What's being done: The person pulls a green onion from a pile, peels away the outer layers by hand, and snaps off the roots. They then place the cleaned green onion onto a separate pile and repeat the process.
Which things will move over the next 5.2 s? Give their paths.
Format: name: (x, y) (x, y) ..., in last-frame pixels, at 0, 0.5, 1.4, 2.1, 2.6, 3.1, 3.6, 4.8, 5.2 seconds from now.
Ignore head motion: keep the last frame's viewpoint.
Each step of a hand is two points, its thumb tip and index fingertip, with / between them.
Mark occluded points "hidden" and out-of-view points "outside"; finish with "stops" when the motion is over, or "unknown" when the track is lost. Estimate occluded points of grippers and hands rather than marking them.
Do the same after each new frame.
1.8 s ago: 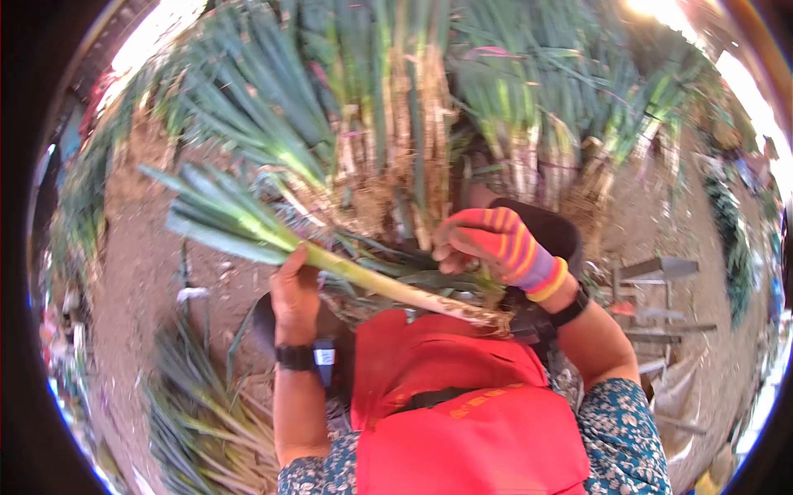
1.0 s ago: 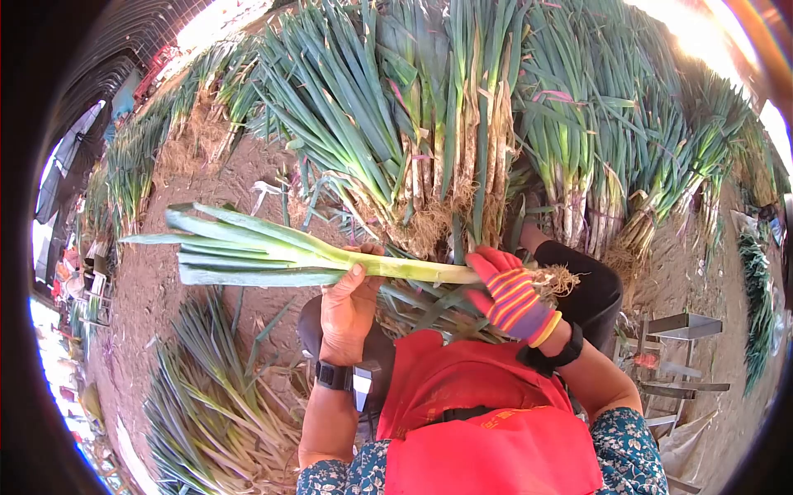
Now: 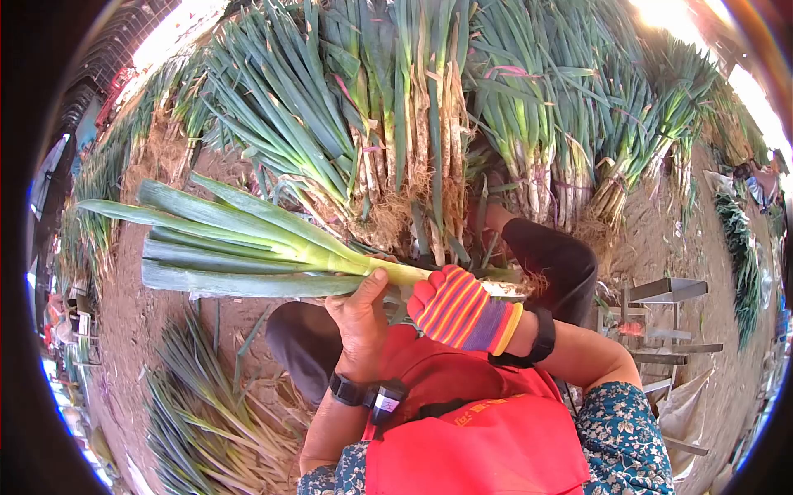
thick green onion with blunt-cut leaves: (353, 264) (304, 273) (303, 295) (316, 311) (289, 316) (243, 321) (276, 311) (227, 322) (200, 359)
left hand: (379, 272)/(368, 258) (296, 272)/(286, 258) (306, 298)/(303, 284) (370, 318)/(359, 300) (360, 326)/(347, 306) (243, 318)/(236, 307) (273, 306)/(279, 298) (266, 322)/(265, 314) (223, 354)/(218, 349)
right hand: (426, 311)/(430, 306) (467, 329)/(466, 327) (444, 312)/(440, 287) (431, 323)/(428, 307) (473, 282)/(476, 276) (514, 265)/(522, 254) (428, 290)/(410, 250) (444, 313)/(417, 301) (475, 300)/(462, 269)

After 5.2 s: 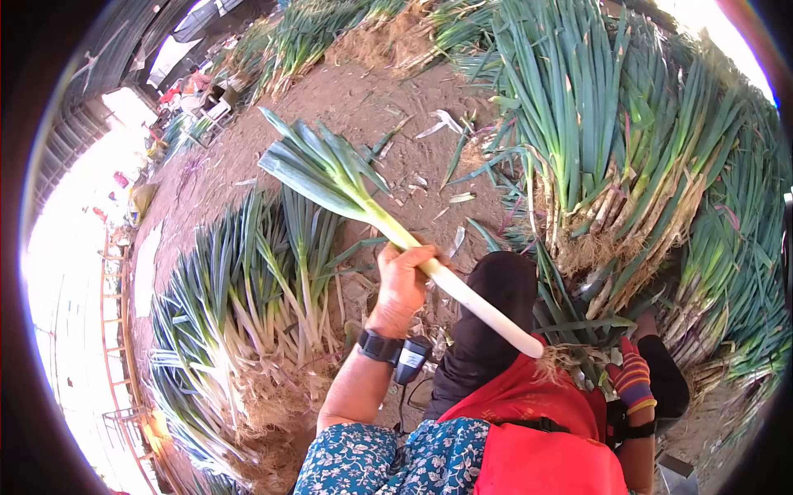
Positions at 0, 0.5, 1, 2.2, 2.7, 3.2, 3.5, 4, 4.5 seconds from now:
thick green onion with blunt-cut leaves: (394, 231) (253, 306) hidden hidden (303, 288) stops
thick green onion with long pointed leaves: hidden hidden hidden hidden hidden (677, 186) (677, 185) (688, 201) (679, 246)
left hand: (428, 248)/(423, 239) (231, 284)/(215, 280) (485, 242)/(488, 237) (567, 317)/(566, 315) (561, 322)/(560, 320) (551, 325)/(551, 321) (546, 320)/(546, 319) (561, 295)/(561, 297) (600, 334)/(596, 336)
right hand: (610, 368)/(623, 340) (597, 375)/(603, 354) (591, 371)/(598, 356) (629, 369)/(633, 363) (656, 297)/(652, 299) (627, 272)/(641, 259) (632, 241)/(648, 229) (620, 281)/(624, 275) (640, 282)/(636, 284)

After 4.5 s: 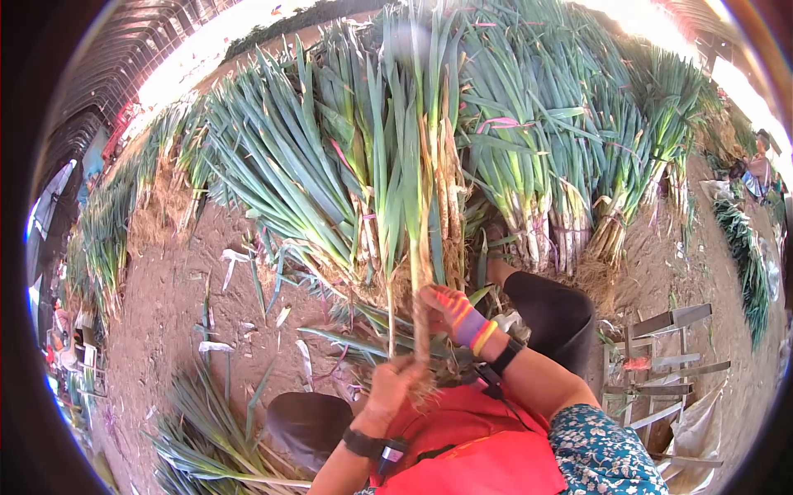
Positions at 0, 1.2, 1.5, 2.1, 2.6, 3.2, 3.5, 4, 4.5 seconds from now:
thick green onion with long pointed leaves: (415, 241) (297, 342) (275, 358) (283, 356) (292, 351) (297, 344) (292, 358) (274, 379) (275, 385)
thin green onion: (390, 260) (355, 318) stops
left hand: (420, 365)/(424, 364) (323, 345)/(316, 329) (273, 350)/(263, 333) (278, 356)/(278, 342) (311, 363)/(312, 342) (316, 355)/(321, 350) (331, 363)/(335, 356) (299, 386)/(295, 354) (272, 388)/(273, 376)
right hand: (420, 293)/(420, 295) (335, 353)/(328, 329) (421, 376)/(407, 352) (390, 387)/(389, 359) (384, 383)/(386, 359) (389, 387)/(390, 365) (387, 403)/(384, 385) (396, 393)/(390, 365) (462, 330)/(468, 329)

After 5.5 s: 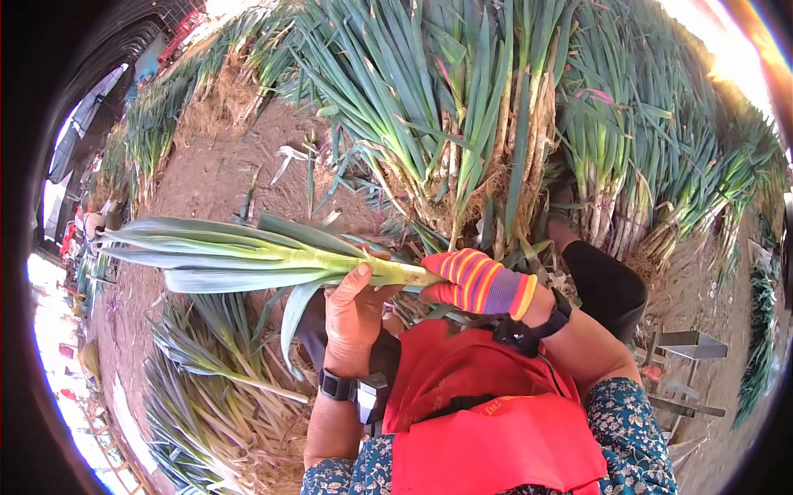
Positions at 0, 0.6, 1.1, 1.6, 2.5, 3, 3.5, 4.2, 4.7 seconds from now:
thick green onion with long pointed leaves: (359, 269) (362, 277) (367, 275) (342, 256) (283, 269) (219, 291) (226, 369) (236, 367) (236, 367)
thin green onion: (461, 208) (461, 208) (461, 208) (461, 208) (461, 208) (461, 208) (461, 208) (444, 194) (389, 224)
left hand: (366, 264)/(362, 249) (379, 273)/(377, 264) (393, 276)/(384, 259) (338, 249)/(335, 246) (275, 262)/(277, 259) (248, 301)/(261, 298) (191, 356)/(183, 353) (395, 252)/(400, 249) (399, 227)/(399, 226)
right hand: (427, 299)/(428, 269) (443, 274)/(438, 260) (426, 300)/(431, 284) (470, 337)/(474, 327) (487, 269)/(490, 255) (457, 312)/(453, 297) (486, 256)/(488, 253) (432, 226)/(430, 223) (420, 255)/(410, 239)

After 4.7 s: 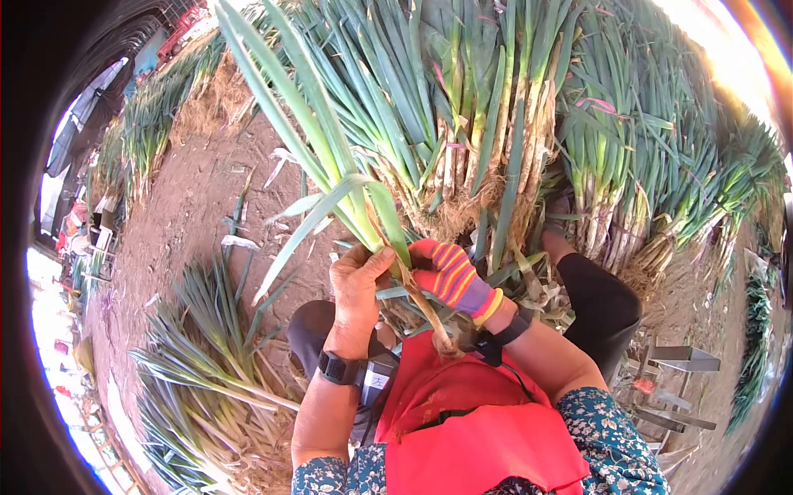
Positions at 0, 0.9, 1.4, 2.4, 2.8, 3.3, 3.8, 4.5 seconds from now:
thin green onion: (378, 247) (333, 253) (318, 257) (366, 283) (316, 283) (348, 289) (359, 300) (315, 295)
left hand: (389, 250)/(389, 246) (333, 250)/(335, 251) (319, 258)/(329, 247) (372, 279)/(370, 272) (309, 279)/(309, 271) (354, 290)/(358, 278) (373, 310)/(384, 297) (317, 295)/(325, 284)
right hand: (410, 278)/(400, 261) (464, 314)/(468, 295) (451, 303)/(460, 264) (403, 311)/(407, 286) (518, 290)/(519, 268) (412, 308)/(409, 285) (425, 325)/(425, 315) (520, 278)/(525, 267)

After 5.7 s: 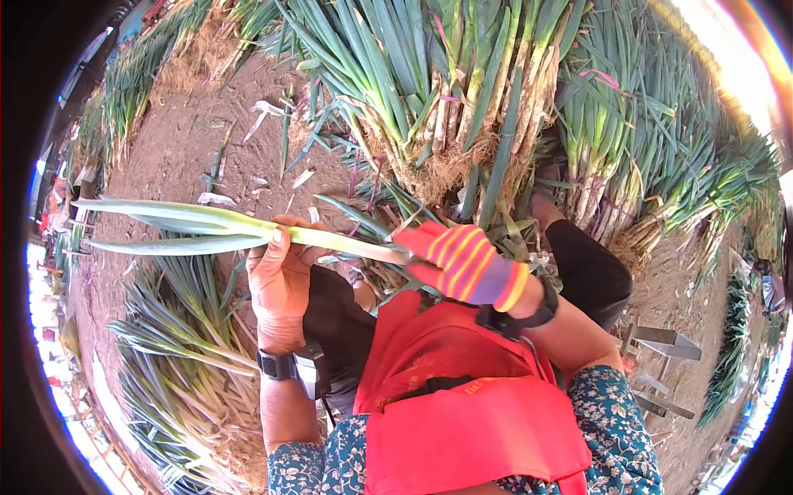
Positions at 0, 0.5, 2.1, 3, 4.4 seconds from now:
thin green onion: (291, 234) (271, 240) (235, 252) (150, 361) hidden
left hand: (278, 233)/(288, 222) (281, 236)/(286, 232) (216, 247)/(226, 248) (138, 346)/(141, 345) (383, 212)/(388, 213)
right hand: (418, 275)/(404, 231) (506, 238)/(504, 231) (417, 266)/(415, 249) (487, 244)/(488, 232) (466, 155)/(472, 157)

